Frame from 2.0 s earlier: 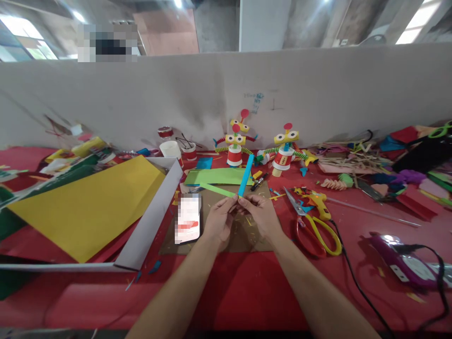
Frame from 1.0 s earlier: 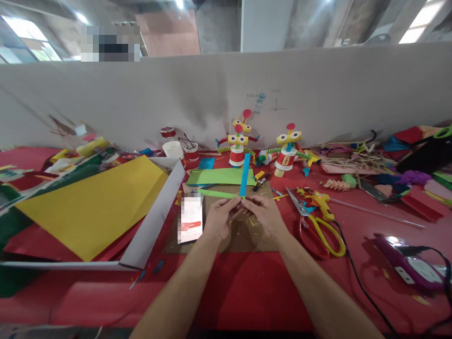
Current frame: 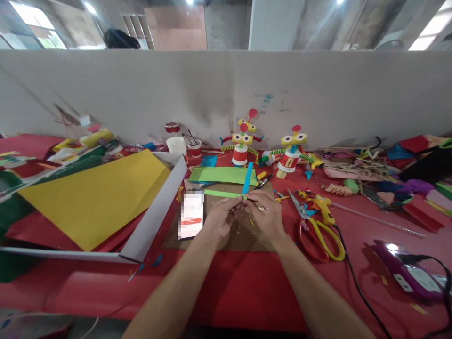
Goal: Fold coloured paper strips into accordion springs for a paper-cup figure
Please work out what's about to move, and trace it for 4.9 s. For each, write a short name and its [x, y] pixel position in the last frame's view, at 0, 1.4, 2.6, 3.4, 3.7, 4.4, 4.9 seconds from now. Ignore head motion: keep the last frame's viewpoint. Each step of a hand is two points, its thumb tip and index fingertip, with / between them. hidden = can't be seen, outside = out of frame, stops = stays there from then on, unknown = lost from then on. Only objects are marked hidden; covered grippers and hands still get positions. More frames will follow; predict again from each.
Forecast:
left hand: [243, 197]/[242, 200] [238, 195]/[236, 192] [247, 202]/[245, 197] [243, 197]/[242, 199] [242, 197]/[240, 197] [243, 197]/[239, 195] [243, 199]/[237, 200]

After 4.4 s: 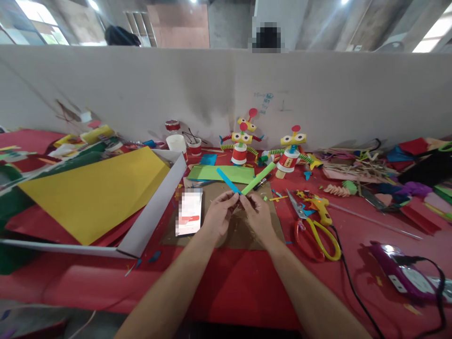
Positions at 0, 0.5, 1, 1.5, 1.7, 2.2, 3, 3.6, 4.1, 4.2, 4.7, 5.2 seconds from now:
blue and green interfolded paper strips: [241, 194] [239, 196] [240, 200] [240, 199] [240, 199] [236, 198] [243, 206] [244, 197] stops
left hand: [241, 196]/[237, 194] [240, 197]/[235, 198] [240, 204]/[236, 195] [238, 202]/[235, 197] [239, 202]/[235, 197] [237, 198]/[230, 197] [241, 206]/[241, 199] [245, 202]/[241, 193] [241, 198]/[239, 193] stops
right hand: [242, 198]/[241, 205] [239, 199]/[240, 203] [238, 206]/[240, 200] [238, 204]/[238, 203] [238, 204]/[240, 201] [248, 201]/[244, 193] [242, 208]/[244, 204] [246, 199]/[247, 193] [244, 199]/[245, 193] [243, 199]/[243, 193] [243, 199]/[243, 196] [245, 198]/[245, 192]

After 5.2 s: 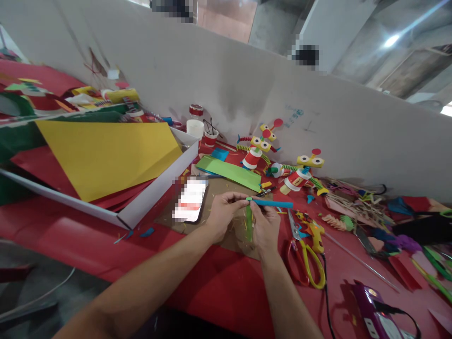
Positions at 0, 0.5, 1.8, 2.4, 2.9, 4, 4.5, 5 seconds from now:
blue and green interfolded paper strips: [251, 202] [252, 202] [248, 199] [253, 199] [251, 200] [244, 195] [246, 202] [246, 200]
right hand: [252, 202]/[252, 197] [255, 202]/[255, 196] [252, 204]/[249, 200] [253, 204]/[249, 205] [252, 203]/[255, 202] [267, 205]/[263, 202] [250, 209]/[249, 201] [245, 203]/[244, 198]

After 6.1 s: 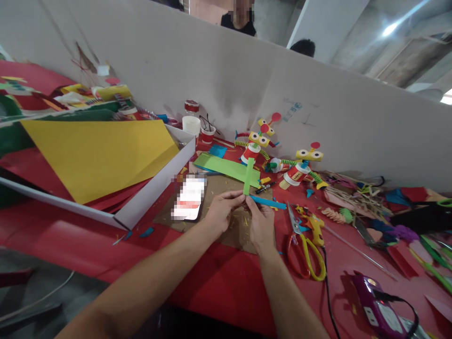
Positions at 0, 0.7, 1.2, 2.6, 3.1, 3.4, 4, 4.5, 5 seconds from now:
right hand: [249, 198]/[246, 197] [251, 199]/[249, 198] [257, 201]/[256, 194] [250, 200]/[251, 194] [249, 200]/[250, 198] [249, 201]/[248, 197] [249, 200]/[249, 199] [251, 199]/[252, 197] [252, 202]/[247, 195]

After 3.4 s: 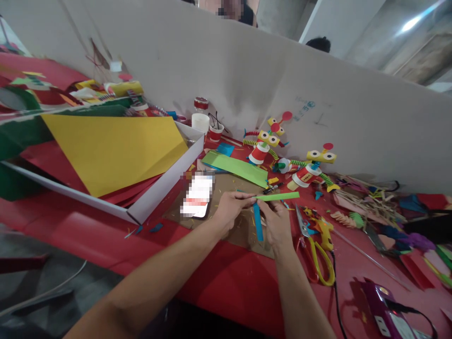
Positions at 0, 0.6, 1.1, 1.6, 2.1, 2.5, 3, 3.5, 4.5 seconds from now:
left hand: [260, 199]/[257, 196] [261, 199]/[256, 197] [260, 197]/[258, 195] [254, 192]/[252, 192] [258, 195]/[255, 192] [261, 195]/[257, 192] [260, 198]/[259, 193] [260, 198]/[259, 192] [257, 196]/[257, 193]
right hand: [258, 200]/[257, 197] [258, 200]/[258, 198] [261, 198]/[261, 197] [261, 201]/[256, 195] [264, 202]/[258, 197] [263, 200]/[259, 198] [261, 198]/[261, 199] [260, 198]/[262, 198] [267, 194]/[260, 195]

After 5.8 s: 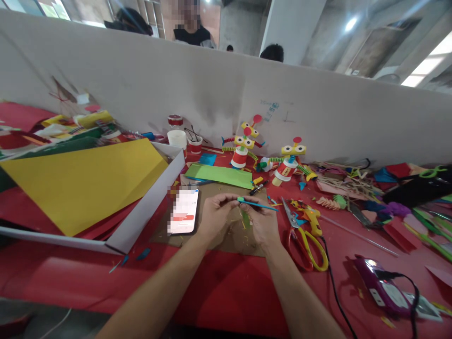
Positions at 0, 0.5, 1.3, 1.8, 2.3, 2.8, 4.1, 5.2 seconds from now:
blue and green interfolded paper strips: [243, 202] [245, 200] [241, 202] [236, 199] [233, 201] [237, 202] [244, 200] [245, 201]
left hand: [238, 202]/[240, 198] [244, 203]/[243, 196] [240, 200]/[236, 198] [236, 196]/[233, 195] [236, 198]/[232, 198] [237, 199]/[235, 199] [242, 203]/[240, 198] [245, 207]/[246, 196]
right hand: [241, 204]/[243, 198] [245, 203]/[247, 197] [242, 201]/[241, 199] [258, 198]/[258, 197] [245, 206]/[239, 197] [246, 207]/[238, 205] [244, 203]/[246, 204] [244, 203]/[244, 199]

